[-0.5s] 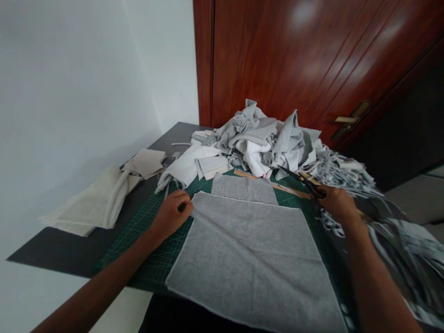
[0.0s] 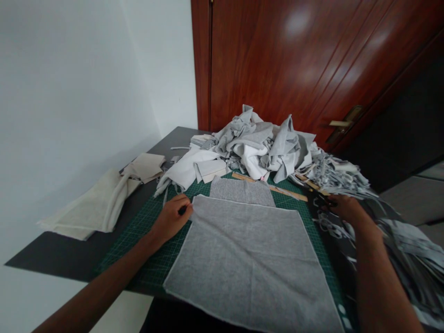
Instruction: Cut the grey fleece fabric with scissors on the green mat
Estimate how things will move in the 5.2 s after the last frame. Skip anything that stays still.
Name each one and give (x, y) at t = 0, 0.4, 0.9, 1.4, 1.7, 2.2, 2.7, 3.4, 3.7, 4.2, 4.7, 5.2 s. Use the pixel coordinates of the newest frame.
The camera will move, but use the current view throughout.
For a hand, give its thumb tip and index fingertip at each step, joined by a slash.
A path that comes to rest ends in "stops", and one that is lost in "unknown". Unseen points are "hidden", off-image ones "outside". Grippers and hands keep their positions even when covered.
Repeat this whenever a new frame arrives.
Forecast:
black scissors: (316, 191) (308, 190) (322, 191) (304, 195) (294, 192) (289, 190) (275, 208) (269, 227) stops
large grey fleece piece: (247, 253) (248, 255) (221, 243) (216, 231) (209, 231) (207, 220) (208, 208) stops
left hand: (192, 205)/(188, 214) (194, 206)/(190, 215) (171, 192)/(170, 199) (222, 255)/(232, 239) (258, 302)/(271, 272) (249, 254)/(260, 234) (235, 208)/(241, 207) (242, 228)/(245, 230) (246, 237)/(245, 239) (241, 239)/(245, 242) stops
right hand: (326, 203)/(329, 204) (330, 194)/(331, 197) (335, 208)/(340, 208) (322, 215)/(319, 206) (304, 206)/(301, 200) (298, 209)/(296, 203) (294, 220)/(289, 214) (290, 227)/(287, 227) (289, 229)/(285, 227) stops

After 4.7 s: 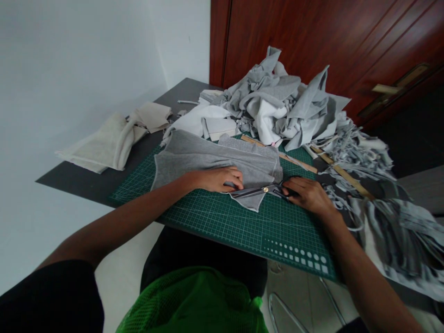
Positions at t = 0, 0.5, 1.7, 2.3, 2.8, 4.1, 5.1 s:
black scissors: (265, 190) (265, 190) (269, 188) (266, 176) (279, 164) (249, 178) (252, 175)
left hand: (238, 192)/(241, 197) (238, 192)/(241, 197) (234, 198)/(237, 197) (234, 201)/(233, 204) (231, 205)/(232, 205) (221, 214)/(219, 218) (247, 204)/(239, 216)
right hand: (286, 191)/(281, 190) (285, 194)/(281, 191) (292, 192)/(285, 190) (283, 190)/(278, 184) (277, 187)/(279, 186) (266, 197)/(264, 192) (264, 197)/(266, 194)

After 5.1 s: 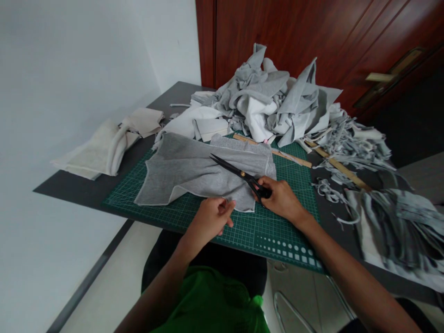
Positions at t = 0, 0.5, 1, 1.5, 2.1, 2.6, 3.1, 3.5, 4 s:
black scissors: (243, 174) (243, 173) (243, 173) (240, 176) (242, 174) (256, 176) (254, 203) (248, 206) (245, 204)
left hand: (237, 202)/(230, 215) (228, 203)/(231, 209) (228, 201)/(230, 213) (219, 215)/(218, 234) (216, 216)/(217, 234) (215, 198)/(217, 216) unknown
right hand: (256, 195)/(257, 192) (257, 194)/(258, 192) (256, 194)/(258, 192) (258, 196)/(255, 190) (256, 195)/(257, 191) (269, 204)/(269, 207) (284, 221)/(282, 225) (275, 223)/(277, 226) (269, 224)/(273, 225)

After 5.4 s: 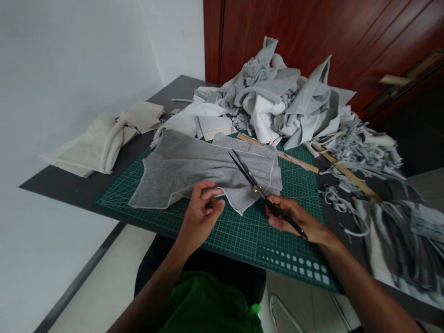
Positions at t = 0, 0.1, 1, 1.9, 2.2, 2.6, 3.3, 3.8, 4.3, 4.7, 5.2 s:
black scissors: (255, 188) (258, 188) (270, 183) (275, 193) (273, 194) (274, 194) (272, 196) (270, 196) (269, 196) (266, 198) (262, 198)
left hand: (225, 201)/(214, 186) (227, 203)/(215, 186) (225, 197)/(213, 184) (224, 199)/(215, 182) (226, 201)/(216, 183) (227, 202)/(217, 184) (227, 203)/(217, 186) (229, 205)/(216, 192) (233, 207)/(222, 201) (233, 207)/(228, 201) (228, 203)/(223, 196)
right hand: (267, 225)/(272, 218) (263, 220)/(274, 213) (279, 205)/(283, 195) (291, 199)/(292, 196) (292, 199)/(291, 196) (292, 199)/(292, 196) (290, 199)/(290, 198) (287, 201)/(288, 199) (286, 201)/(286, 199) (285, 202)/(284, 201) (275, 202)/(281, 203)

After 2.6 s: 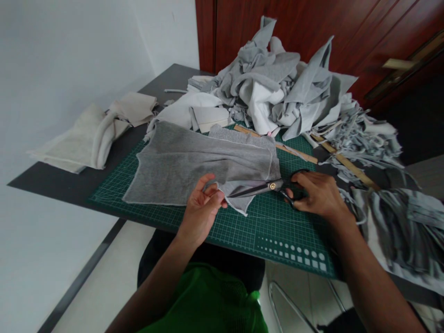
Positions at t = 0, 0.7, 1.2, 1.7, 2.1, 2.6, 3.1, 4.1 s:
black scissors: (272, 186) (270, 187) (268, 188) (266, 188) (264, 189) stops
left hand: (223, 194)/(213, 177) (224, 195)/(213, 179) (226, 197)/(212, 184) (229, 199)/(219, 194) (230, 199)/(225, 194) (225, 195)/(220, 188) (223, 195)/(216, 185) (218, 197)/(213, 188)
right hand: (290, 190)/(290, 187) (288, 190)/(288, 189) (285, 192)/(286, 190) (284, 193)/(284, 190) (283, 193)/(282, 192) (273, 193)/(279, 195) (278, 199)/(283, 193) (281, 195)/(287, 193)

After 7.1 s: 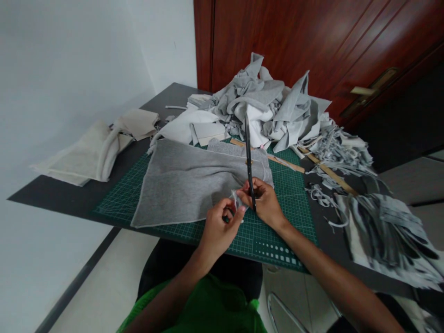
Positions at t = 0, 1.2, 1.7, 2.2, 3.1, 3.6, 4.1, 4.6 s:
black scissors: (249, 166) (263, 192) (261, 193) (260, 193) (257, 193) (259, 194) (257, 195) (249, 196)
left hand: (243, 207)/(239, 212) (219, 199)/(221, 210) (221, 203)/(223, 213) (220, 204)/(223, 212) (222, 201)/(222, 216) (223, 203)/(221, 218) (224, 202)/(227, 210) (214, 199)/(216, 212)
right hand: (235, 196)/(245, 192) (276, 197)/(278, 197) (279, 196)/(279, 199) (279, 196)/(278, 199) (277, 199)/(276, 200) (280, 198)/(277, 199) (276, 199)/(275, 201) (265, 200)/(268, 203)

